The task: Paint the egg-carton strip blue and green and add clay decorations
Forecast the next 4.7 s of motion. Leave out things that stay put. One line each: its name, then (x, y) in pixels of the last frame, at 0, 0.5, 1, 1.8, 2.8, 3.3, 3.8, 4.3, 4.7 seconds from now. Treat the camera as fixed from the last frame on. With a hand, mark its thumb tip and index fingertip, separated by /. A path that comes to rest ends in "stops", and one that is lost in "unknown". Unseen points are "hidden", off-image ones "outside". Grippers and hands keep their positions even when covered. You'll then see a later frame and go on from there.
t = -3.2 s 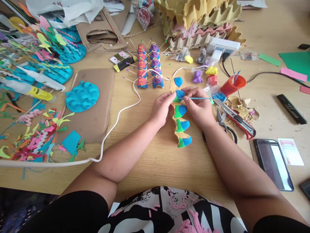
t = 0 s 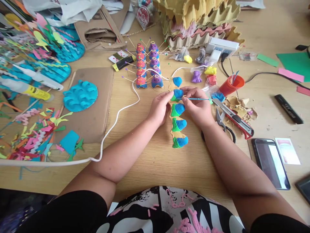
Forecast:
blue and green egg-carton strip: (177, 111) (177, 111) (176, 110) (175, 108) (178, 109) (181, 107) (182, 110) stops
left hand: (175, 87)/(176, 95) (174, 88)/(176, 93) (172, 88)/(176, 90) (172, 85)/(179, 88) (172, 85)/(177, 92) (175, 87)/(179, 90) (181, 90)/(179, 95) stops
right hand: (182, 98)/(185, 99) (181, 99)/(184, 100) (182, 97)/(186, 99) (189, 88)/(184, 96) (187, 92)/(184, 97) (190, 89)/(183, 94) (192, 85)/(182, 93) stops

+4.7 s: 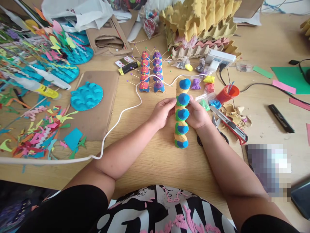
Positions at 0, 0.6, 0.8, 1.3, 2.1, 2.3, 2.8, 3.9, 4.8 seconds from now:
blue and green egg-carton strip: (182, 115) (182, 115) (181, 115) (177, 111) (170, 112) (171, 111) (174, 112) (176, 114) (178, 115)
thin blue stick tool: hidden hidden hidden (191, 97) (193, 106) (192, 101) stops
left hand: (180, 96)/(179, 101) (177, 94)/(177, 101) (177, 93)/(177, 100) (171, 88)/(177, 98) (169, 89)/(174, 100) (169, 89)/(174, 101) (170, 90)/(175, 98) (174, 93)/(176, 99) (177, 96)/(175, 105)
right hand: (189, 92)/(184, 99) (188, 92)/(182, 99) (188, 91)/(181, 99) (196, 89)/(191, 95) (182, 102)/(184, 104) (181, 99)/(186, 102) (178, 102)/(183, 105) (179, 104)/(182, 104) (183, 101)/(185, 103)

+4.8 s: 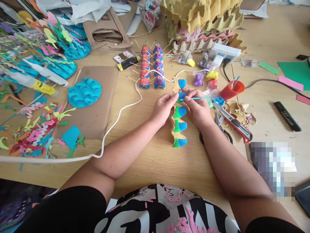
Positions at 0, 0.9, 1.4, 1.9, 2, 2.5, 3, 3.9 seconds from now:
blue and green egg-carton strip: (180, 113) (182, 115) (179, 117) (173, 119) stops
thin blue stick tool: (197, 98) (204, 96) (199, 96) (196, 96) (196, 96) (206, 94) (201, 110) (194, 131)
small plastic bag of green clay: (209, 100) (209, 100) (209, 100) (209, 100) (209, 100) (209, 100) (209, 100) (193, 94)
left hand: (179, 91)/(176, 101) (184, 94)/(179, 103) (175, 97)/(176, 95) (171, 97)/(169, 106) (172, 97)/(168, 107) (173, 94)/(173, 100) (173, 95)/(174, 99) (174, 95)/(174, 96)
right hand: (185, 97)/(188, 99) (189, 91)/(192, 96) (184, 92)/(185, 99) (184, 93)/(185, 99) (184, 93)/(185, 99) (188, 90)/(190, 94) (191, 119)/(188, 120) (189, 97)/(191, 84)

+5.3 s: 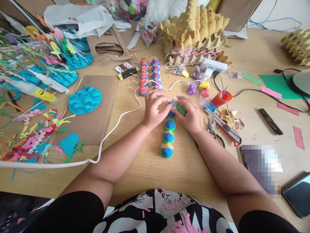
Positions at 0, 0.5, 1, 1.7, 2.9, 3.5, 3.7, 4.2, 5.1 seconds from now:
left hand: (170, 103)/(169, 101) (171, 104)/(169, 104) (169, 102)/(168, 104) (172, 105)/(172, 105) (170, 102)/(172, 101) (176, 110)/(176, 106) (177, 112)/(177, 106) (175, 108)/(174, 105) (174, 105)/(172, 101)
right hand: (172, 109)/(173, 103) (171, 109)/(171, 103) (173, 108)/(173, 100) (176, 107)/(177, 101) (181, 109)/(180, 103) (183, 109)/(180, 103) (181, 110)/(179, 104) (178, 109)/(177, 102) (176, 107)/(178, 105)

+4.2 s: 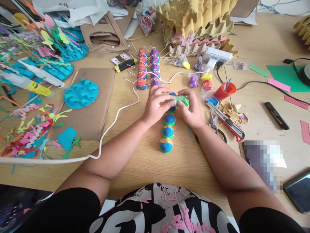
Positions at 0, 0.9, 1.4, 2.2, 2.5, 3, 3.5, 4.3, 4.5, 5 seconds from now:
small plastic bag of green clay: (182, 100) (182, 98) (183, 100) (183, 102) (183, 102) (185, 100) (189, 97) (184, 101) stops
small piece of green clay: hidden hidden hidden (172, 100) (171, 100) (169, 97) (165, 83) (169, 90) (170, 90) (171, 92)
left hand: (174, 101)/(174, 99) (173, 98)/(172, 94) (175, 102)/(176, 96) (177, 102)/(175, 101) (176, 101)/(174, 100) (171, 96)/(167, 95) (175, 100)/(166, 81) (175, 100)/(170, 86) (175, 101)/(171, 87) (175, 101)/(172, 89)
right hand: (177, 103)/(177, 95) (175, 100)/(178, 99) (179, 98)/(180, 104) (178, 99)/(180, 108) (178, 99)/(179, 107) (186, 93)/(184, 101) (189, 92)/(185, 102) (176, 99)/(177, 99) stops

